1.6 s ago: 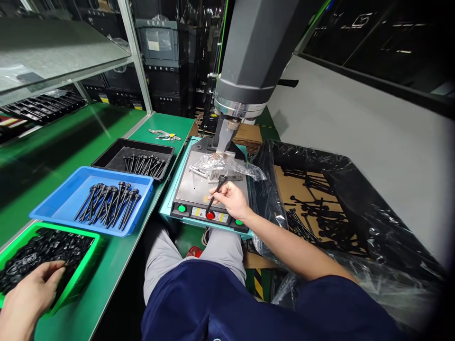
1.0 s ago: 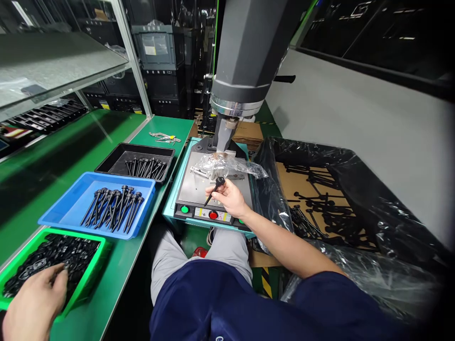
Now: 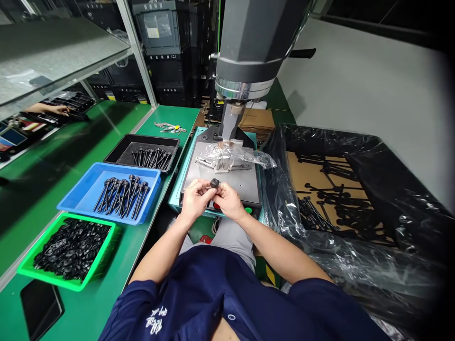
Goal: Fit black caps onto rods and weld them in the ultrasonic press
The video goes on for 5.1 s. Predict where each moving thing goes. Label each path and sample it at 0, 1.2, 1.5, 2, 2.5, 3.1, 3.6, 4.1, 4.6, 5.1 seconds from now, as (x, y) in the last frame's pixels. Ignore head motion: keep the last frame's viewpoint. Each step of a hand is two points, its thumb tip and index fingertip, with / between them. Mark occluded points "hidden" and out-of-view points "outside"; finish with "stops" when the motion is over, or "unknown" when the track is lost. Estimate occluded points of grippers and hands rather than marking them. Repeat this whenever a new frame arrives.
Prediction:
black plastic rod with round head: (215, 187) (220, 186) (217, 187) (209, 183) (204, 183) (191, 185) (185, 186) stops
small black round cap: (215, 182) (220, 183) (217, 185) (206, 174) (202, 181) (191, 183) (184, 184) stops
left hand: (216, 190)/(213, 185) (223, 191)/(221, 185) (222, 191)/(221, 182) (212, 182)/(208, 174) (206, 187)/(206, 174) (192, 191)/(191, 175) (187, 191)/(185, 176) stops
right hand: (210, 195)/(216, 193) (218, 188)/(222, 189) (218, 188)/(221, 189) (210, 193)/(207, 192) (206, 190)/(206, 186) (190, 189)/(191, 185) (184, 190)/(186, 186) stops

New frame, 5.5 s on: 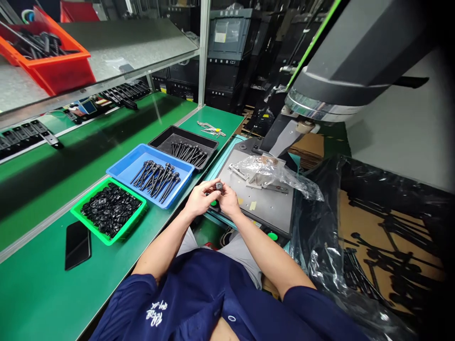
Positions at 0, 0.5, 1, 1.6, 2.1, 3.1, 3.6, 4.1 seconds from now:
black plastic rod with round head: (219, 189) (190, 188) (147, 175) (154, 172) (159, 173) (157, 175) (157, 175) (167, 174)
small black round cap: (219, 186) (187, 169) (171, 170) (153, 170) (159, 171) (157, 174) (156, 173) (167, 171)
left hand: (219, 192)/(219, 179) (192, 179)/(190, 171) (152, 174)/(150, 172) (156, 175)/(156, 173) (160, 175)/(161, 172) (157, 176)/(159, 173) (157, 175)/(158, 172) (170, 175)/(170, 172)
right hand: (211, 195)/(213, 191) (198, 211)/(197, 213) (170, 170)/(178, 171) (163, 170)/(160, 164) (164, 170)/(160, 162) (161, 172)/(157, 164) (165, 178)/(168, 169) (184, 188)/(186, 176)

